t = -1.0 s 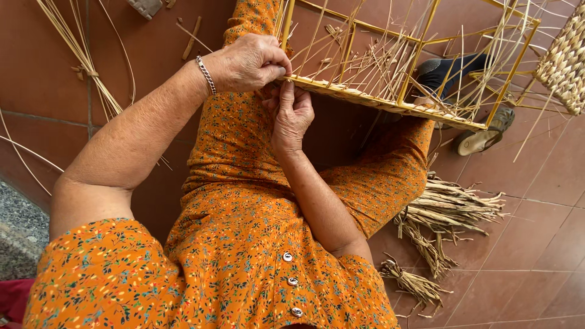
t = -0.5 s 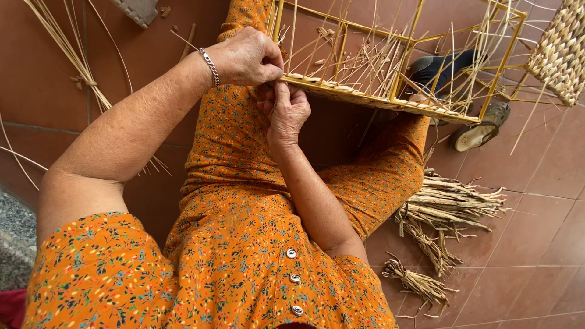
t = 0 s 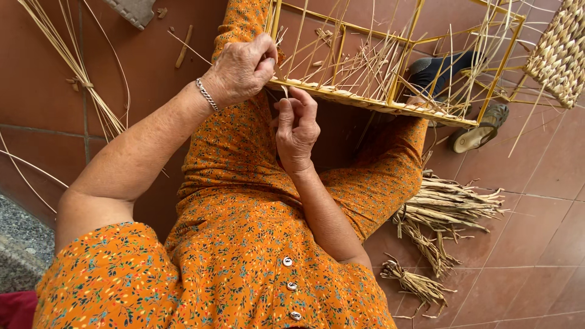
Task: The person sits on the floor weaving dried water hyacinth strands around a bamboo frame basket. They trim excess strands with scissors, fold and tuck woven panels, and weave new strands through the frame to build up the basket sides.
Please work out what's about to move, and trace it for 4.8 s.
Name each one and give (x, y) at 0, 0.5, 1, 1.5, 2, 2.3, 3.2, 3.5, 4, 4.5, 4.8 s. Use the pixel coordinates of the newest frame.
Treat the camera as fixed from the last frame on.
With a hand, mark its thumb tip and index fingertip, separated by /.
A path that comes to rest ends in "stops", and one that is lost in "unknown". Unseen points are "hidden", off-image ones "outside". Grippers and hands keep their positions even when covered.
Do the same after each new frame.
long dried water hyacinth strand: (285, 91) (285, 90) (284, 89) (267, 98) (271, 104) (283, 130) (363, 159) (353, 167) (277, 177) (349, 176) (368, 188)
left hand: (270, 56)/(271, 55) (276, 62)/(284, 64) (263, 59)/(268, 60) (248, 61)/(253, 62) (253, 73)/(257, 71) (273, 86)/(278, 79) (269, 88)/(286, 68) (271, 89)/(285, 65) (277, 91)/(283, 58) (274, 87)/(277, 81) (277, 89)/(278, 83)
right hand: (283, 97)/(292, 82) (279, 92)/(278, 70) (289, 95)/(290, 86) (261, 110)/(271, 115) (268, 121)/(274, 119) (283, 148)/(290, 145) (388, 178)/(392, 159) (406, 179)/(392, 164) (302, 125)/(302, 154) (365, 171)/(364, 160) (381, 198)/(401, 174)

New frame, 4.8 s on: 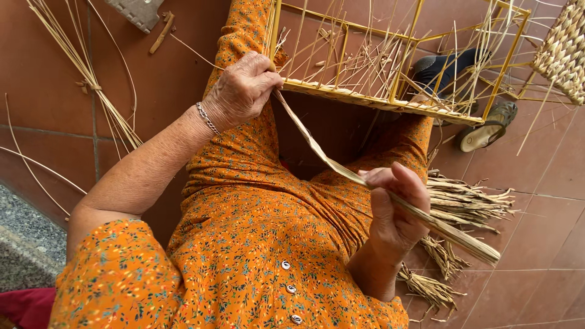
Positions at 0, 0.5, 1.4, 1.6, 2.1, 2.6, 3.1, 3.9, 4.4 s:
long dried water hyacinth strand: (366, 182) (290, 189) (263, 144) (269, 150) (288, 139) (293, 138) (288, 146) (336, 98) (299, 73)
left hand: (277, 86)/(278, 81) (275, 80)/(270, 57) (280, 69)/(284, 62) (283, 80)/(285, 70) (283, 73)/(288, 69) (282, 81)/(288, 76) (276, 87)/(282, 83) (276, 82)/(283, 71) (276, 90)/(275, 80)
right hand: (379, 191)/(399, 168) (300, 132)/(291, 148) (285, 86)/(284, 95) (285, 86)/(283, 95) (284, 83)/(285, 94) (283, 93)/(289, 87) (281, 90)/(285, 86) (266, 103)/(271, 103) (279, 127)/(281, 107)

